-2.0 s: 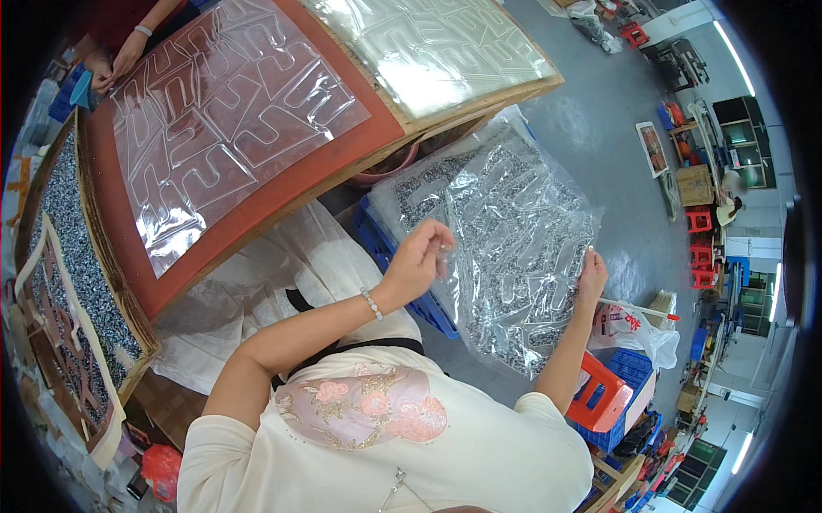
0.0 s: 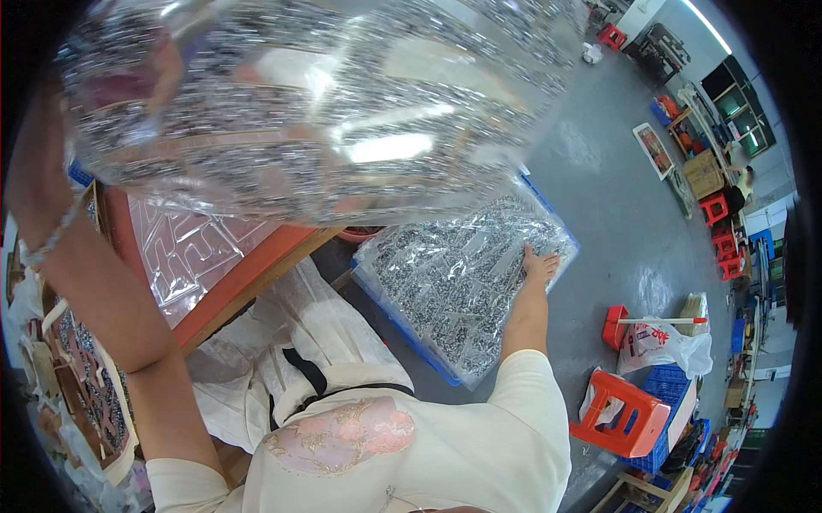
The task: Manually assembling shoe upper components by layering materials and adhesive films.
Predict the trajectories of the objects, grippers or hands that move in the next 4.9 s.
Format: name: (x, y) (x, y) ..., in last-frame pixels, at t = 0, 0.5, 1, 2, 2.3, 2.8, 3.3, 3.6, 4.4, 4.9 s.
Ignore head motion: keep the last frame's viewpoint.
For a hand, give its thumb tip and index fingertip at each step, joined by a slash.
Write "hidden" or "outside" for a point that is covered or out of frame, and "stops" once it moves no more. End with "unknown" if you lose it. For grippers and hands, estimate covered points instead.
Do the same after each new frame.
rhinestone-covered plastic sheet: hidden hidden (67, 277) outside (355, 482) (441, 338) (452, 272) (451, 270) (167, 374) (167, 374)
clear sheet with shoe-part outlines: (190, 250) (190, 250) (190, 250) (190, 250) (190, 250) (190, 250) (190, 250) (190, 250) (190, 250) (172, 218)
plain clear backing film: (190, 250) (190, 250) (190, 250) (190, 250) (190, 250) (190, 250) (190, 250) (190, 250) (190, 250) (172, 218)

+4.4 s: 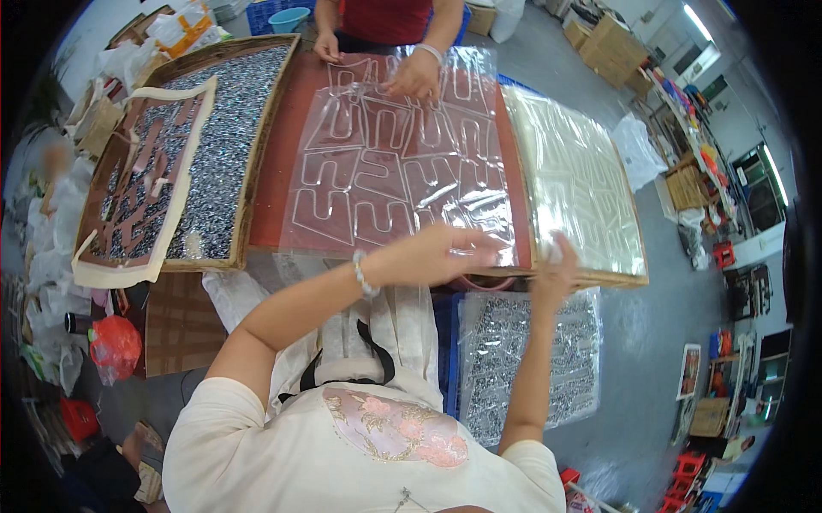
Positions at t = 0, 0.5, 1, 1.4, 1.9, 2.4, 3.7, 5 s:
clear sheet with shoe-part outlines: (398, 167) (409, 161) (409, 167) (387, 155) (388, 157) (385, 160) (383, 135) (372, 135)
plain clear backing film: (398, 167) (409, 161) (409, 167) (387, 155) (390, 163) (386, 166) (385, 140) (374, 140)
left hand: (482, 255)/(494, 240) (381, 93)/(385, 72) (362, 93)/(365, 70) (358, 105)/(368, 86) (329, 101)/(338, 91) (328, 107)/(335, 98) (332, 113)/(342, 101) (382, 95)/(389, 67)
right hand: (542, 254)/(551, 237) (382, 196)/(382, 181) (376, 72)/(356, 57) (391, 98)/(384, 87) (389, 143)/(386, 125) (398, 135)/(394, 117) (380, 101)/(381, 94) (386, 99)/(382, 93)

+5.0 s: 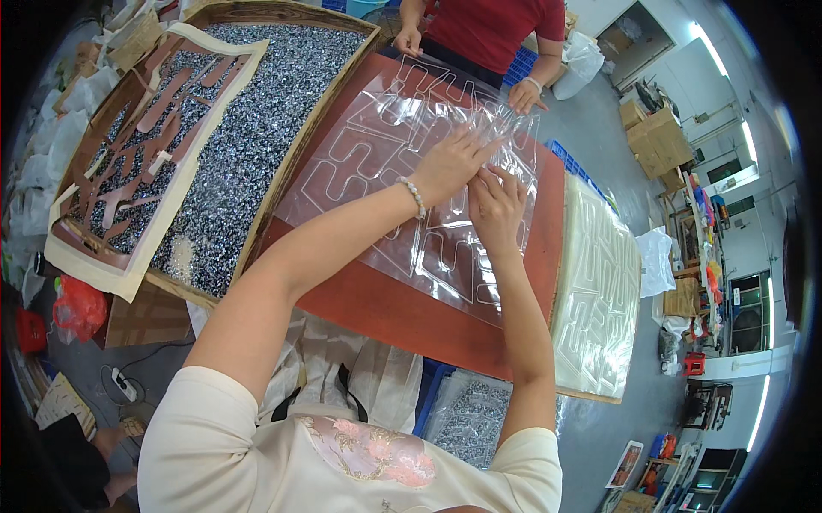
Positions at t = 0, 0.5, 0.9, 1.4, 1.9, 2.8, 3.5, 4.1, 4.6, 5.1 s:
clear sheet with shoe-part outlines: (421, 180) (430, 171) (422, 185) (406, 248) (354, 343) (336, 255) (414, 237) (369, 315) stops
plain clear backing film: (421, 186) (428, 188) (419, 199) (410, 244) (377, 310) (362, 259) (417, 231) (374, 361) (328, 442) (357, 382)
left hand: (469, 166)/(493, 138) (460, 198)/(472, 174) (444, 208)/(460, 185) (394, 263)/(418, 238) (319, 358)/(349, 339) (315, 338)/(340, 315) (369, 251)/(380, 234) (270, 460)/(291, 457) outside (282, 261)/(322, 225)
right hand: (475, 181)/(474, 172) (542, 115)/(529, 85) (544, 148)/(536, 139) (557, 207)/(557, 194) (549, 310)/(552, 298) (526, 232)/(514, 203) (522, 250)/(540, 217) (482, 453)/(492, 424) (407, 509)/outside (370, 479)/(358, 458)

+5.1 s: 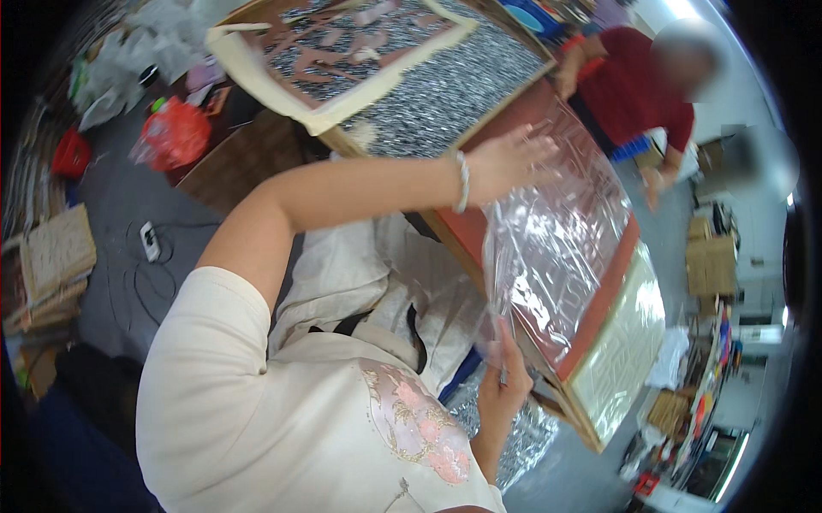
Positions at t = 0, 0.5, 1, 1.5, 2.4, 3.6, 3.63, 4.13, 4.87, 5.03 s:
plain clear backing film: (539, 263) (554, 278) (557, 308) (550, 313) (540, 403) (667, 323) (667, 324) (708, 352) (635, 350) (627, 335)
left hand: (510, 180)/(555, 174) (489, 210)/(506, 196) (516, 210)/(537, 179) (468, 229)/(480, 215) (462, 483)/(474, 480) (709, 249)/(717, 236) (707, 248)/(715, 234) (710, 278)/(728, 279) (651, 257)/(652, 259) (649, 236)/(648, 233)
right hand: (499, 351)/(506, 326) (542, 428)/(548, 383) (590, 488)/(591, 429) (605, 498)/(609, 447) outside/(485, 502) (692, 408)/(695, 402) (694, 407)/(698, 401) (700, 452)/(708, 439) (590, 437)/(587, 433) (574, 445)/(572, 438)

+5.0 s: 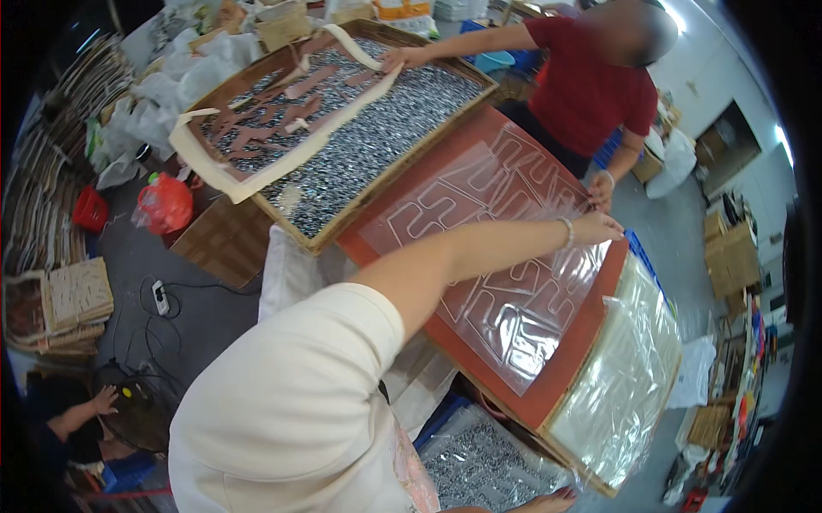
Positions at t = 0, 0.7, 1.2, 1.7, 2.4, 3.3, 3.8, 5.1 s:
brown stencil with taped border: (283, 109) (304, 104) (303, 58) (343, 25) (312, 13) (310, 36) (496, 93) (485, 253)
left hand: (619, 237)/(620, 234) (182, 151)/(199, 140) (173, 44)/(185, 34) (191, 16)/(191, 6) (156, 70)/(158, 62) outside outside (345, 204)/(360, 201)
right hand: (577, 496)/(577, 487) (457, 345)/(472, 322) (199, 96)/(225, 35) outside unknown

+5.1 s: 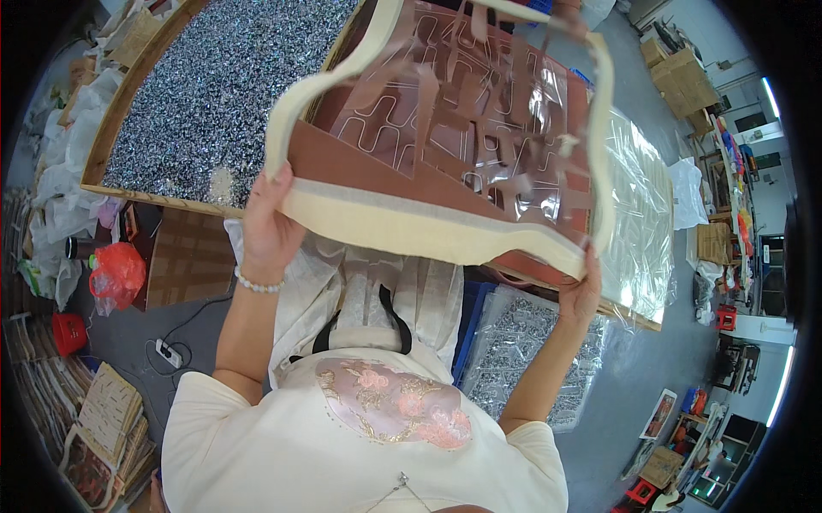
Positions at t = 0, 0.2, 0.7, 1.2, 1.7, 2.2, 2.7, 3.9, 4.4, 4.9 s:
brown stencil with taped border: (450, 135) (459, 127) (469, 132) (474, 138) (458, 127) (463, 123) (463, 123) (468, 125) (467, 145) (476, 141)
left hand: (292, 168)/(308, 154) (312, 158)/(318, 153) (344, 181)/(328, 157) (344, 179)/(336, 162) (337, 146)/(326, 152) (350, 145)/(338, 149) (344, 153)/(337, 169) (355, 161)/(342, 168) (369, 163)/(349, 148) (422, 148)/(415, 145)
right hand: (591, 250)/(587, 239) (580, 247)/(577, 237) (559, 244)/(572, 249) (601, 242)/(598, 244) (562, 227)/(564, 232) (570, 228)/(570, 233) stops

